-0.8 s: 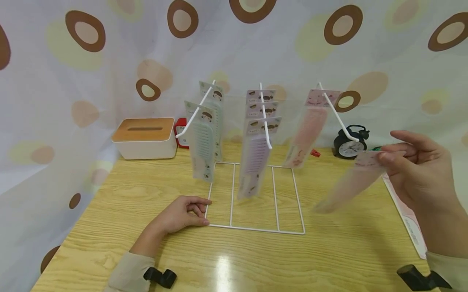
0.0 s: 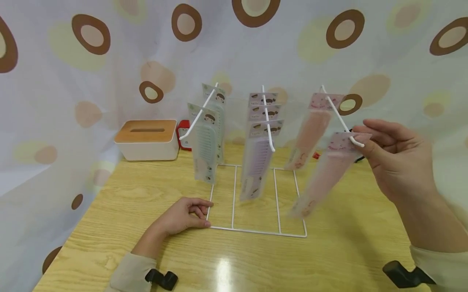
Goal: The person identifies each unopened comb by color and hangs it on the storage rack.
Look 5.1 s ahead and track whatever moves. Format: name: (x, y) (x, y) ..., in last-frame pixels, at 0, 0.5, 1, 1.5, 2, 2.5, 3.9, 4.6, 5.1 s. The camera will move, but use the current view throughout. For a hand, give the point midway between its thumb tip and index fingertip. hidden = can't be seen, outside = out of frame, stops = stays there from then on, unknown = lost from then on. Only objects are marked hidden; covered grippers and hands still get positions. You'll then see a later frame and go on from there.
pink packaged comb: (325, 174) (314, 146) stops
pink packaged comb: (408, 215) (408, 215) (408, 215) (408, 215) (408, 215) (410, 219) (373, 192) (342, 189) (330, 176)
right hand: (364, 132) (354, 122) (356, 132) (370, 158) (391, 178) (388, 183) (389, 157) (362, 158) (350, 148)

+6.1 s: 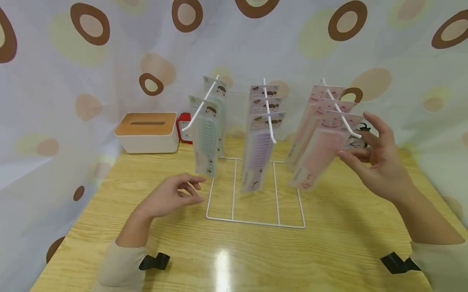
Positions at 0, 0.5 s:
left hand: (211, 190) (173, 153)
right hand: (353, 137) (399, 163)

